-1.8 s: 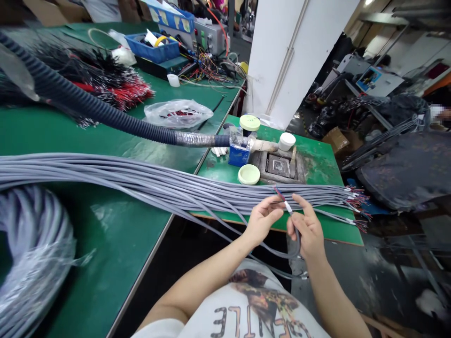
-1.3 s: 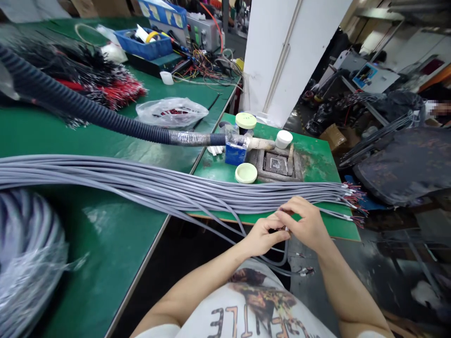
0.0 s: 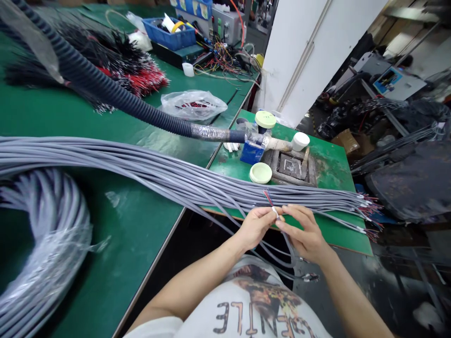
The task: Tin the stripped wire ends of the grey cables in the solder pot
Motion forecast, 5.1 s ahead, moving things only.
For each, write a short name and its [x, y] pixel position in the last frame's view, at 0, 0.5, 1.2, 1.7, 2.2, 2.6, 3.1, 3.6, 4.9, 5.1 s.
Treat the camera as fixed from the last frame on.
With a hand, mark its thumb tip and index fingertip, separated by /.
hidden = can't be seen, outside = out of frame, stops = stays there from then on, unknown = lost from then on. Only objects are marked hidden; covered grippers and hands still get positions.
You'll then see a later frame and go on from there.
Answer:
grey cable with stripped wire ends: [290, 255] [302, 226] [290, 214] [316, 200] [309, 194] [310, 197] [293, 260] [298, 271] [295, 262] [296, 262]
left hand: [277, 213]/[285, 215] [254, 209]/[257, 203] [252, 207]/[254, 201] [251, 208]/[255, 202] [251, 208]/[255, 201] [252, 206]/[255, 200] [283, 212]/[291, 223] [286, 220]/[291, 231] [283, 216]/[280, 221] [285, 219]/[280, 224]
right hand: [289, 231]/[278, 226] [294, 167]/[288, 163] [273, 161]/[269, 160] [309, 156]/[305, 153] [306, 158]/[303, 157] [308, 159]/[304, 158] [290, 243]/[282, 241] [294, 252]/[283, 250] [286, 230]/[282, 236] [285, 226]/[284, 233]

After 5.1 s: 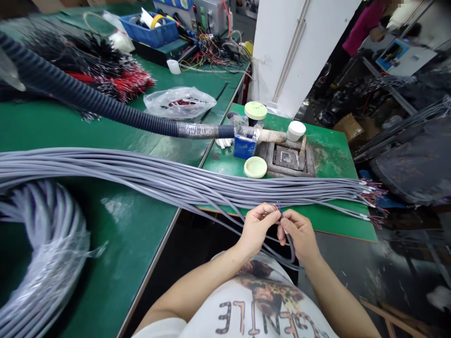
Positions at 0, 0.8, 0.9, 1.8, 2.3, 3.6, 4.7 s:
grey cable with stripped wire ends: [292, 255] [288, 251] [287, 251] [289, 247] [298, 237] [305, 194] [322, 259]
left hand: [280, 213]/[275, 217] [275, 209]/[271, 212] [275, 209]/[271, 212] [278, 208]/[278, 211] [287, 193]/[286, 194] [284, 199]/[289, 194] [295, 208]/[298, 205]
right hand: [281, 219]/[280, 227] [278, 210]/[280, 215] [278, 210]/[280, 215] [283, 204]/[286, 209] [290, 193]/[295, 198] [294, 160]/[300, 162] [366, 250]/[365, 256]

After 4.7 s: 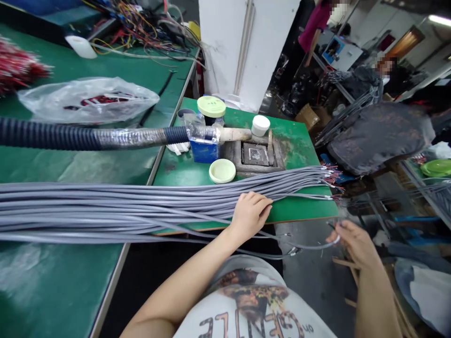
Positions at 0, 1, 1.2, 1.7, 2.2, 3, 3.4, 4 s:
grey cable with stripped wire ends: [300, 247] [261, 248] stops
grey cable with stripped wire ends: [300, 195] [311, 208] [315, 215] [314, 276] [308, 284] [309, 304] [314, 286] [326, 290]
left hand: [269, 205]/[272, 202] [295, 203]/[297, 199] [294, 201]/[292, 189] [292, 205]/[292, 207] [289, 208]/[286, 214] [281, 209]/[277, 211] [282, 209]/[276, 209] [278, 210]/[275, 213]
right hand: [333, 227]/[332, 232] [310, 201]/[305, 200] [336, 204]/[329, 199] [296, 235]/[286, 231] [290, 226]/[284, 226] [286, 226]/[278, 232] [281, 221]/[282, 208] [283, 213]/[281, 213]

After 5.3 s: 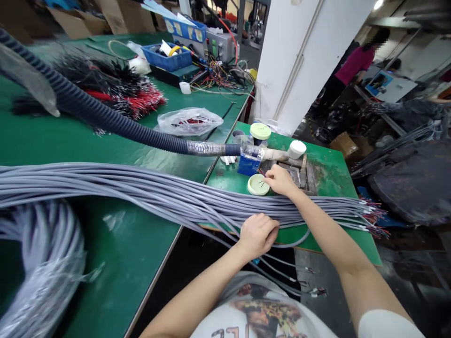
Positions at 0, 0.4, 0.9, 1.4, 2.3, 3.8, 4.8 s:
grey cable with stripped wire ends: [297, 242] [297, 241] [303, 240] [303, 240] [309, 246] [306, 289] [299, 294]
left hand: [275, 230]/[280, 227] [275, 230]/[281, 227] [275, 231]/[282, 229] [274, 231]/[280, 229] [275, 230]/[279, 229] [304, 233]/[309, 232] [296, 241]/[300, 243]
right hand: [264, 179]/[268, 183] [268, 175]/[272, 180] [298, 171]/[300, 176] [296, 173]/[298, 178] [302, 179]/[311, 188] [305, 242]/[301, 224] [312, 221]/[306, 220]

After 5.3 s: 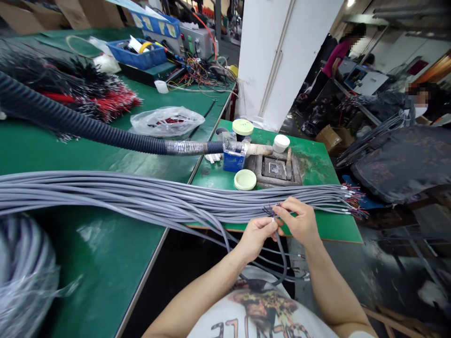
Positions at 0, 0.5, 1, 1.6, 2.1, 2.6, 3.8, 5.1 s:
grey cable with stripped wire ends: [283, 274] [286, 272] [291, 283] [303, 287] [315, 261] [291, 204] [286, 187] [289, 200]
left hand: [278, 224]/[281, 229] [267, 212]/[273, 213] [268, 208]/[274, 211] [259, 200]/[260, 203] [262, 202]/[263, 195] [212, 200]/[211, 192] [215, 201]/[215, 194] [217, 200]/[217, 194]
right hand: [276, 209]/[276, 218] [284, 220]/[277, 214] [279, 230]/[270, 223] [282, 222]/[279, 216] [278, 185]/[273, 181] [251, 155]/[253, 161] [277, 146]/[280, 152] [288, 151]/[286, 154]

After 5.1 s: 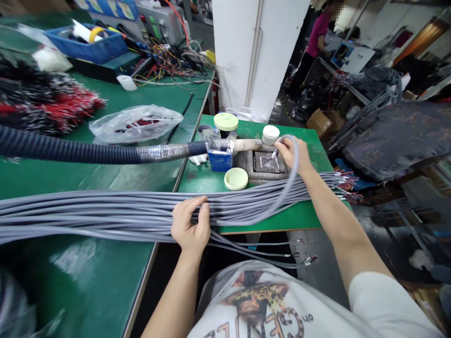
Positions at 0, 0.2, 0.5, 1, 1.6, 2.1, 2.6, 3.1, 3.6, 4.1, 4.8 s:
grey cable with stripped wire ends: [284, 194] [316, 259] [306, 275] [300, 268] [291, 252] [292, 248] [294, 245] [297, 222] [293, 213] [294, 210] [284, 240]
left hand: [206, 206]/[205, 200] [241, 218]/[249, 211] [269, 214]/[278, 214] [278, 219]/[284, 219] [275, 218]/[271, 219] [272, 216]/[270, 216] [278, 219]/[276, 216] [258, 218]/[262, 215] [258, 218]/[261, 214] [257, 217]/[261, 214] [266, 206]/[262, 201]
right hand: [277, 144]/[276, 147] [289, 194]/[283, 186] [289, 236]/[283, 232] [288, 234]/[285, 236] [277, 222]/[278, 221] [277, 218]/[277, 221] [281, 204]/[281, 209] [286, 163]/[290, 168] [274, 162]/[277, 164] [274, 163]/[275, 164] [268, 204]/[267, 193]

